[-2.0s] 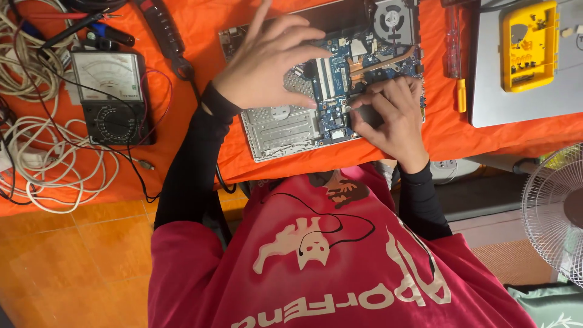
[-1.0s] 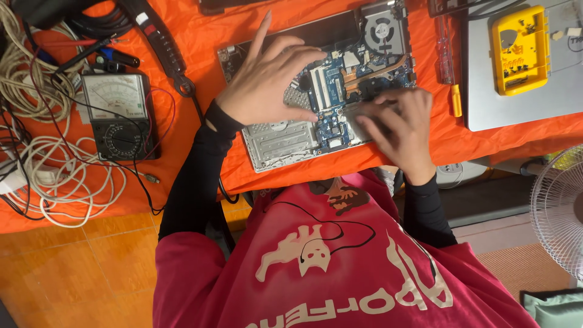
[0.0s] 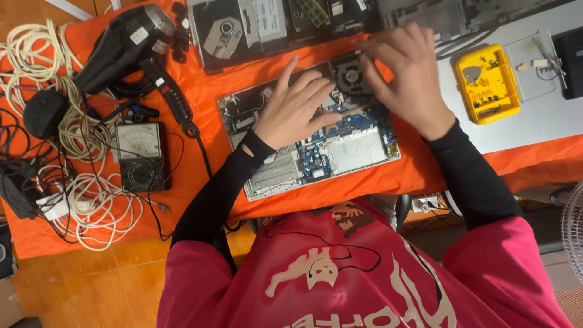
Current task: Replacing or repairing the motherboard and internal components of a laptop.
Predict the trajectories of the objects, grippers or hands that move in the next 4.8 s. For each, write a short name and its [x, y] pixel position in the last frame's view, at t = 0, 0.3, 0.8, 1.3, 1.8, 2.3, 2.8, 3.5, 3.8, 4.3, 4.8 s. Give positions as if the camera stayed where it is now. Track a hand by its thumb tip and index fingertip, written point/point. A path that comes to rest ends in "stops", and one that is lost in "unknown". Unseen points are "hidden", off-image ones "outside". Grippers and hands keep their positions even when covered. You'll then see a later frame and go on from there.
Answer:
left hand: [341, 120]/[329, 81] [338, 117]/[332, 82] [338, 106]/[331, 97] [333, 100]/[331, 93] [335, 99]/[333, 93] [334, 99]/[333, 93] [337, 99]/[332, 92] [334, 86]/[338, 83] [335, 76]/[333, 78] [337, 76]/[343, 69] [336, 76]/[343, 70]
right hand: [371, 58]/[366, 48] [362, 62]/[357, 50] [361, 64]/[357, 53] [362, 63]/[361, 52] [362, 63]/[362, 52] [363, 64]/[362, 52] [354, 97]/[364, 69] [342, 108]/[362, 77] [341, 106]/[362, 79] [342, 106]/[362, 85] [347, 102]/[371, 76]

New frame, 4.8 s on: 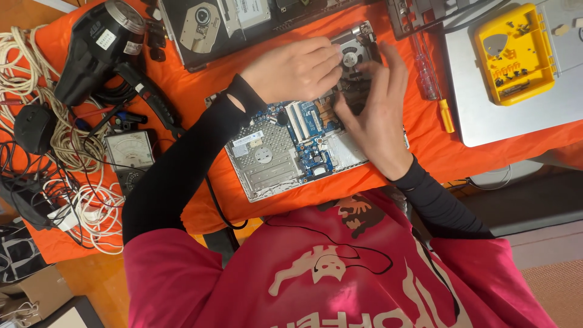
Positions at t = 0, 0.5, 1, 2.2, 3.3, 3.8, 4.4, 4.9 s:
left hand: [325, 70]/[332, 62] [328, 70]/[333, 60] [329, 71]/[338, 60] [216, 108]/[207, 91] [215, 108]/[211, 90] [215, 108]/[211, 91] [198, 101]/[198, 84] [164, 89]/[169, 65]
right hand: [340, 97]/[364, 68] [340, 99]/[376, 52] [339, 99]/[372, 57] [345, 99]/[345, 90] [343, 100]/[344, 93] [345, 100]/[344, 93] [337, 94]/[336, 84] [298, 110]/[296, 98]

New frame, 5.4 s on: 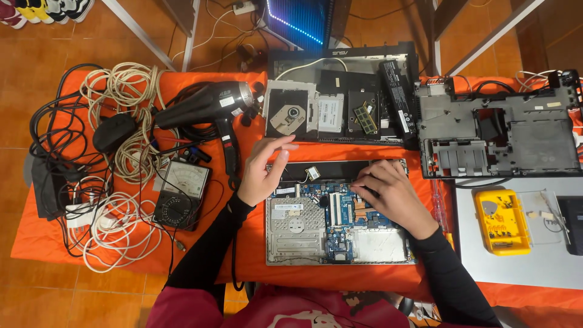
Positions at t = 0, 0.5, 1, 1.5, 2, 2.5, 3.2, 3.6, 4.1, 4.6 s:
left hand: [285, 152]/[290, 136] [302, 169]/[301, 150] [314, 207]/[318, 167] [307, 191]/[302, 150] [310, 201]/[309, 160] [312, 199]/[313, 161] [299, 194]/[301, 159] [298, 194]/[301, 160] [299, 194]/[300, 160] [307, 199]/[307, 167]
right hand: [354, 193]/[355, 185] [356, 193]/[359, 183] [354, 193]/[357, 180] [354, 194]/[355, 182] [403, 154]/[398, 147] [390, 164]/[383, 159] [360, 189]/[362, 172] [334, 226]/[336, 183] [335, 228]/[338, 196] [335, 228]/[337, 194]

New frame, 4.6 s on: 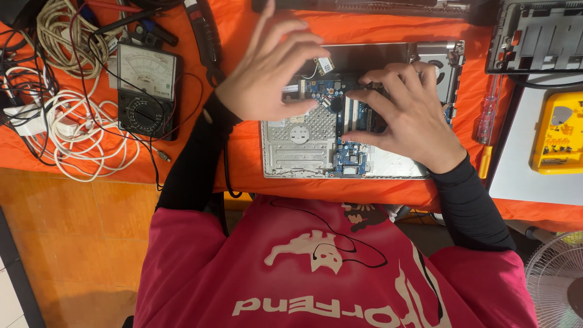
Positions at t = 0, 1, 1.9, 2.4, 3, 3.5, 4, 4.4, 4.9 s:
left hand: [312, 101]/[315, 55] [339, 173]/[367, 100] [339, 175]/[367, 106] [344, 167]/[329, 132] [342, 171]/[329, 132] [344, 168]/[331, 132] [342, 167]/[328, 132] [341, 170]/[326, 133] [297, 82]/[296, 57]
right hand: [345, 142]/[354, 98] [365, 141]/[371, 95] [373, 155]/[377, 149] [364, 167]/[366, 158] [368, 161]/[375, 143] [396, 103]/[393, 77] [387, 99]/[385, 78] [380, 103]/[378, 78] [405, 79]/[405, 53]

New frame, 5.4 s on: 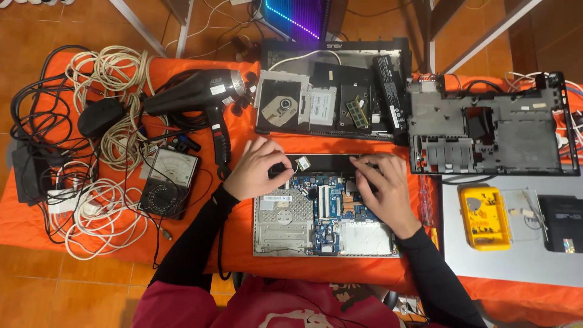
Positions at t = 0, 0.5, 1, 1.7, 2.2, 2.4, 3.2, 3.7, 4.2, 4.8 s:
small Wi-Fi card with white label: [303, 163] [301, 162] [298, 167] [288, 177] [285, 179] stops
left hand: [291, 175]/[285, 170] [297, 178]/[288, 172] [289, 176]/[285, 172] [284, 185]/[284, 172] [279, 185]/[276, 174] [280, 185]/[275, 174] [281, 187]/[275, 177] [282, 187]/[277, 177] [283, 187]/[277, 176] [283, 178]/[278, 176]

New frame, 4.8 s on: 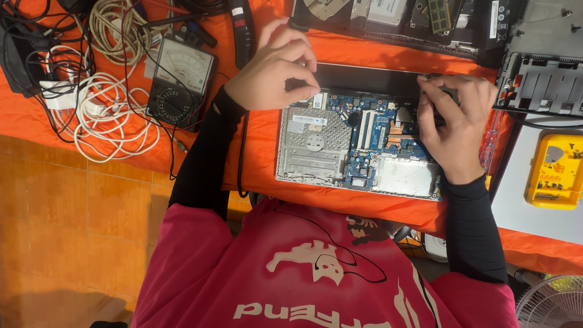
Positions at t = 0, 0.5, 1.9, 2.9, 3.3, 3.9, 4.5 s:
left hand: [314, 96]/[309, 92] [315, 91]/[309, 85] [321, 90]/[322, 60] [321, 89]/[322, 62] [320, 87]/[322, 61] [320, 88]/[320, 60] [322, 89]/[328, 32]
right hand: [424, 97]/[421, 86] [429, 98]/[424, 83] [432, 102]/[434, 81] [436, 103]/[438, 80] [441, 101]/[444, 78] [438, 105]/[438, 85] [434, 105]/[433, 85]

